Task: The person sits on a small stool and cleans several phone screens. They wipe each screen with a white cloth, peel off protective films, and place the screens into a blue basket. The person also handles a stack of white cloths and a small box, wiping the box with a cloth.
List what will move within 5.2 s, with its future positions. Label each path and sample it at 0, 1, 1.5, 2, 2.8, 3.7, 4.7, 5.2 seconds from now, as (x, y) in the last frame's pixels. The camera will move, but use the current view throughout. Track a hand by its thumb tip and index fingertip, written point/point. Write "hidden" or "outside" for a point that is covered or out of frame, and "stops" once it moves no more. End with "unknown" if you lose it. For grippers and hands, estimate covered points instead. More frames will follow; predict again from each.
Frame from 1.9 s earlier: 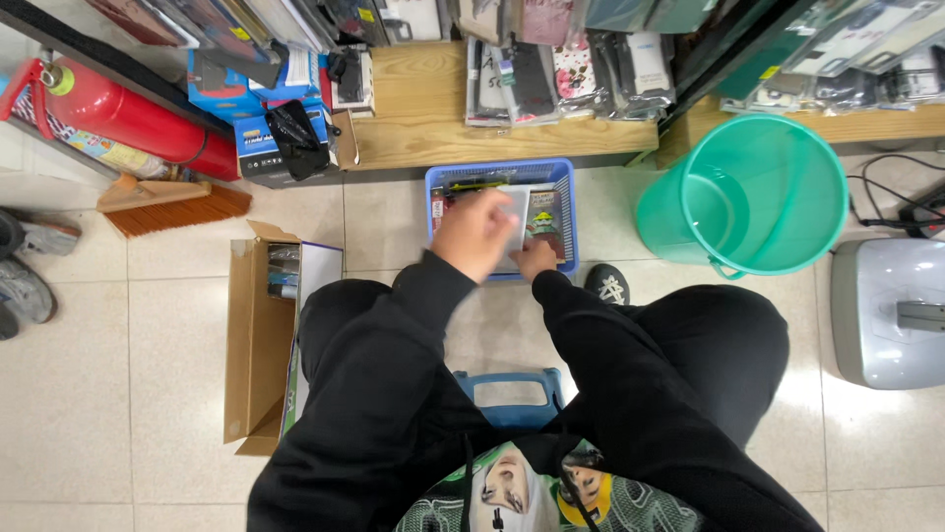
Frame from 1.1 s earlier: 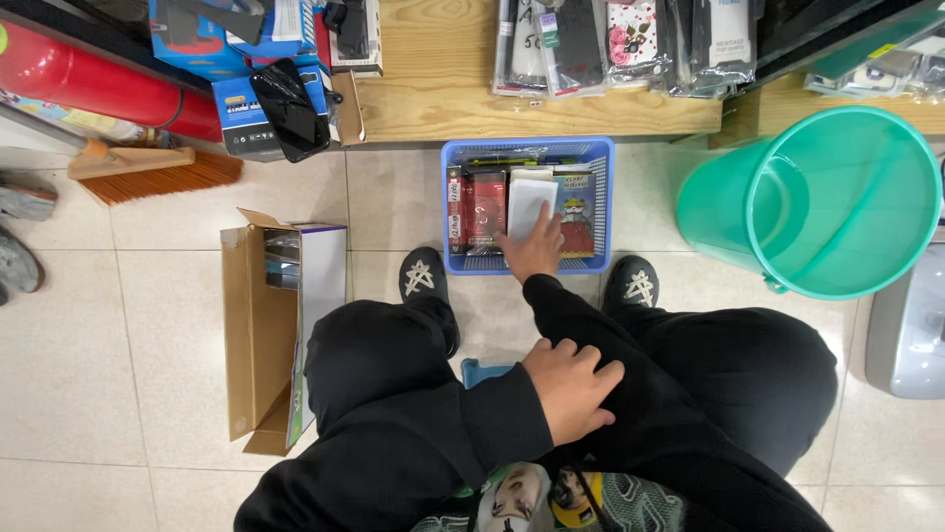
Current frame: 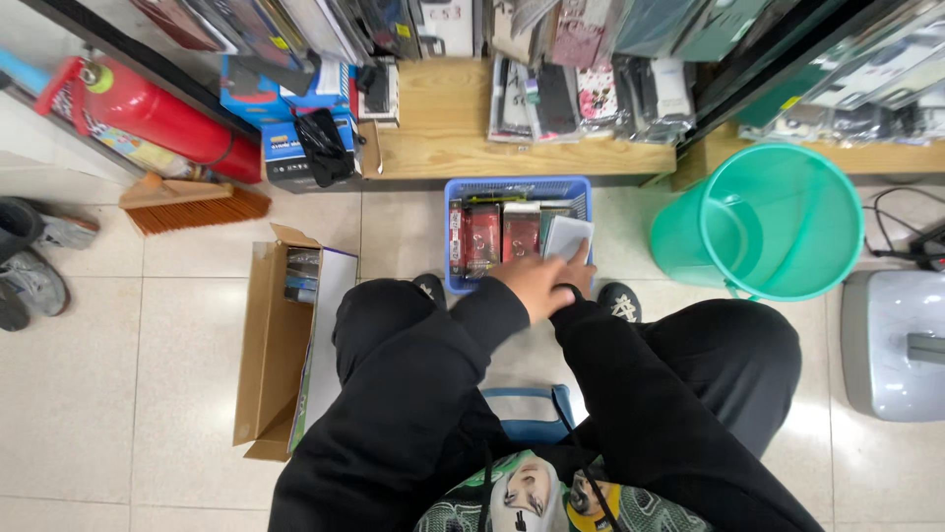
stack of white screen protector sleeves: (567, 242) (466, 325) (535, 226) (549, 225) (549, 228) (552, 221) (554, 215) (550, 213)
left hand: (573, 294)/(562, 269) (465, 349)/(445, 321) (527, 218)/(533, 208) (528, 235)/(535, 190) (510, 234)/(513, 194) (500, 221)/(496, 186) (498, 211)/(500, 179) (486, 200)/(480, 181)
right hand: (548, 287)/(574, 247) (469, 351)/(493, 301) (536, 259)/(554, 197) (543, 269)/(541, 293) (541, 268)/(532, 292) (547, 261)/(535, 285) (552, 255)/(536, 280) (555, 254)/(537, 281)

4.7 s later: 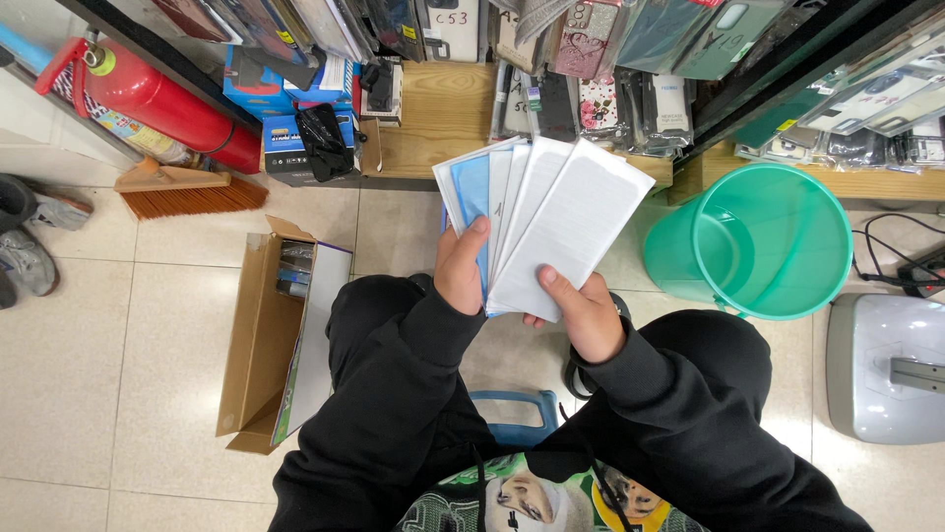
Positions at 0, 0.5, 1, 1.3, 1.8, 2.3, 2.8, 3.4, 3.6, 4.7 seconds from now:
stack of white screen protector sleeves: (546, 226) (543, 224) (542, 219) (548, 215) (531, 218) (507, 220) (521, 231) (539, 225) (707, 163) (665, 106)
red and black tempered glass box: (513, 238) (513, 238) (513, 238) (513, 238) (513, 238) (513, 238) (513, 238) (513, 238) (513, 238) (539, 203)
left hand: (491, 219)/(495, 187) (480, 208)/(476, 188) (479, 213)/(488, 191) (481, 203)/(487, 174) (466, 212)/(492, 177) (478, 213)/(481, 185) (553, 269)/(491, 184) (563, 267)/(514, 181) (572, 189)/(557, 185) (555, 237)/(527, 186)
right hand: (542, 266)/(526, 289) (545, 265)/(527, 290) (549, 261)/(529, 288) (557, 261)/(538, 285) (550, 264)/(566, 260) (531, 274)/(543, 267) (538, 258)/(546, 275) (547, 255)/(558, 256) (643, 206)/(634, 219) (622, 147)/(621, 151)

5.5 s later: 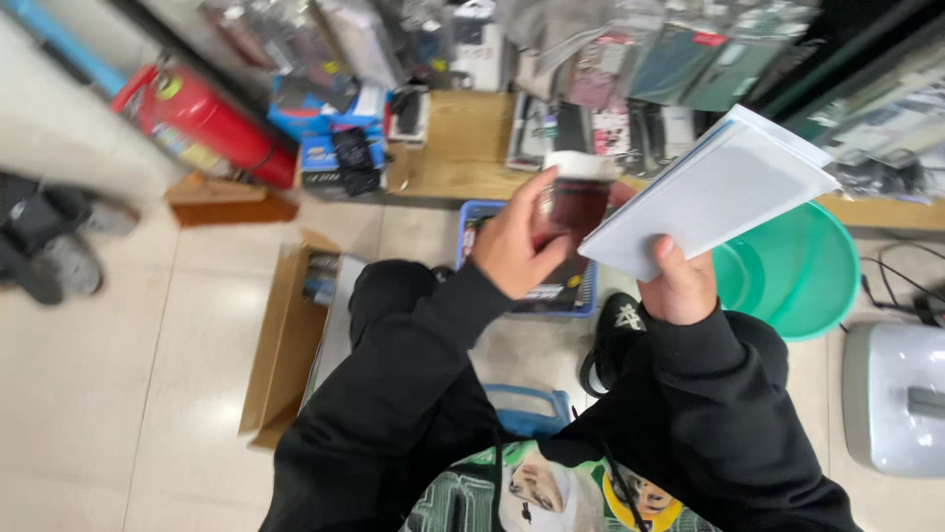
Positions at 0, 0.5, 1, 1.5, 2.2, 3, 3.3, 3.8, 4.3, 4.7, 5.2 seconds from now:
stack of white screen protector sleeves: (709, 192) (716, 178) (710, 164) (757, 146) (670, 247) (595, 226) (593, 225) (586, 225) (580, 220) (580, 222) (581, 230)
red and black tempered glass box: (570, 214) (583, 229) (574, 237) (577, 202) (586, 210) (597, 215) (595, 213) (592, 212) (592, 214) stops
left hand: (568, 240)/(553, 165) (576, 243)/(555, 185) (558, 217)/(526, 193) (559, 214)/(551, 188) (572, 229)/(579, 210) (576, 235)/(566, 207) (577, 237)/(565, 201) (584, 230)/(576, 196) (576, 233)/(566, 198) (582, 239)/(572, 197) (584, 234)/(577, 204)
right hand: (663, 236)/(645, 191) (663, 223)/(652, 189) (669, 209)/(660, 175) (718, 187)/(691, 163) (599, 239)/(613, 222) (600, 238)/(617, 216) (603, 236)/(607, 215) (595, 235)/(595, 222) (590, 230)/(587, 215) (591, 232)/(592, 226) (588, 240)/(594, 236)

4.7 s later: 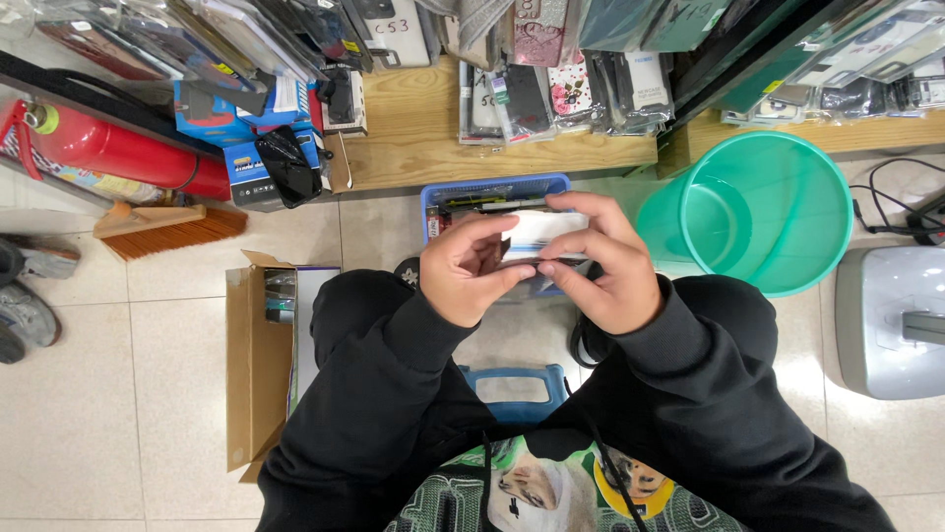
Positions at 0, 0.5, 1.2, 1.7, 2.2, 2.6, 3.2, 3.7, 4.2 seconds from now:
stack of white screen protector sleeves: (529, 250) (533, 254) (527, 227) (530, 240) (529, 251) hidden hidden hidden hidden
red and black tempered glass box: (536, 259) (536, 259) (522, 276) (529, 291) (528, 292) (527, 298) (529, 304) (529, 303) (473, 227)
left hand: (536, 265)/(517, 218) (537, 261)/(522, 229) (512, 249)/(468, 208) (507, 241)/(507, 244) (490, 249)/(488, 204) (505, 257)/(526, 248) (517, 276)/(532, 270) (549, 265)/(526, 249) (438, 187)/(416, 159)
right hand: (544, 260)/(543, 253) (543, 263)/(549, 260) (557, 243)/(584, 205) (563, 244)/(566, 228) (577, 246)/(585, 236) (577, 261)/(558, 239) (583, 259)/(556, 256) (559, 262)/(558, 251) (499, 292)/(494, 259)

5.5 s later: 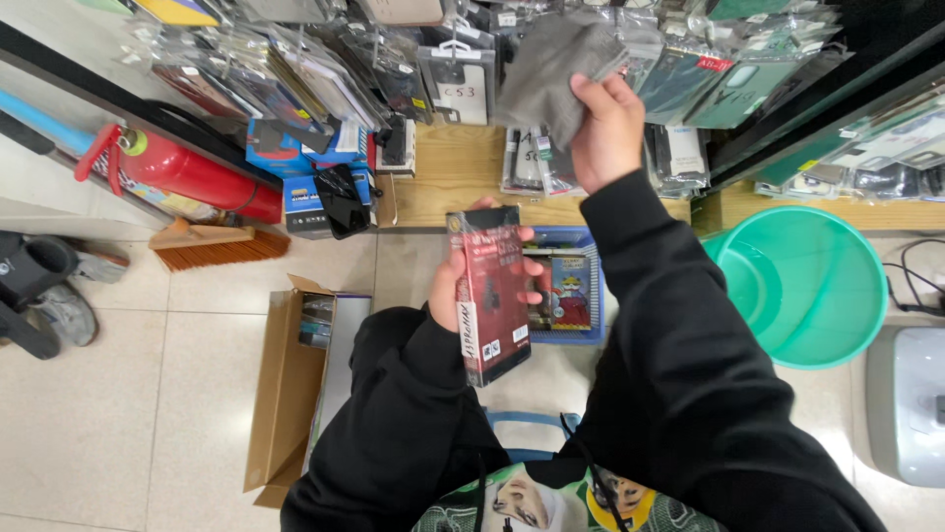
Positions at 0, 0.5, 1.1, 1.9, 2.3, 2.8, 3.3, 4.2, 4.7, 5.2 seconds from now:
red and black tempered glass box: (492, 293) (505, 267) (526, 281) (514, 277) (557, 349) (509, 292) (534, 316) (534, 321) (558, 316) (488, 273)
grey cleaning cloth: (555, 74) (523, 390) (562, 367) (548, 367) (622, 286) (615, 283) (680, 328) (660, 328) (635, 257) (556, 417)
left hand: (463, 254)/(492, 209) (468, 245)/(504, 201) (485, 268)/(526, 217) (470, 243)/(503, 201) (552, 291)/(578, 251) (438, 242)/(530, 220) (474, 264)/(522, 217) (503, 249)/(512, 221) (519, 263)/(554, 242) (459, 227)/(466, 208)
right hand: (574, 80)/(589, 93) (544, 418)/(516, 354) (529, 405)/(506, 333) (514, 418)/(491, 341) (582, 306)/(590, 231) (608, 326)/(618, 313) (626, 332)/(571, 265) (613, 367)/(580, 291) (622, 279)/(596, 290) (539, 439)/(499, 387)

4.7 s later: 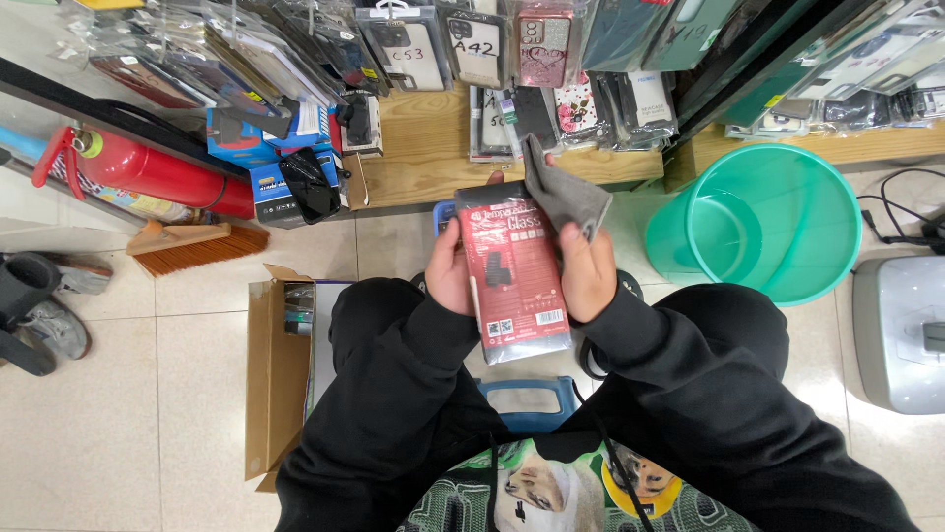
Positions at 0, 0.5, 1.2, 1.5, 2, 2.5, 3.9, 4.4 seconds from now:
red and black tempered glass box: (514, 272) (449, 240) (503, 281) (457, 235) (500, 282) (471, 233) (450, 231) (526, 258)
grey cleaning cloth: (565, 195) (476, 343) (554, 210) (482, 326) (529, 233) (583, 184) (473, 311) (600, 206)
left hand: (469, 222)/(504, 199) (413, 195)/(422, 176) (486, 204)/(480, 186) (419, 189)/(424, 176) (476, 208)/(474, 185) (439, 202)/(444, 191) (389, 183)/(424, 154) (510, 270)/(533, 195)
right hand: (576, 230)/(553, 244) (491, 387)/(451, 342) (575, 230)/(568, 258) (492, 366)/(464, 320) (541, 238)/(516, 208) (611, 163)/(591, 150) (473, 385)/(432, 322) (610, 240)/(616, 224)

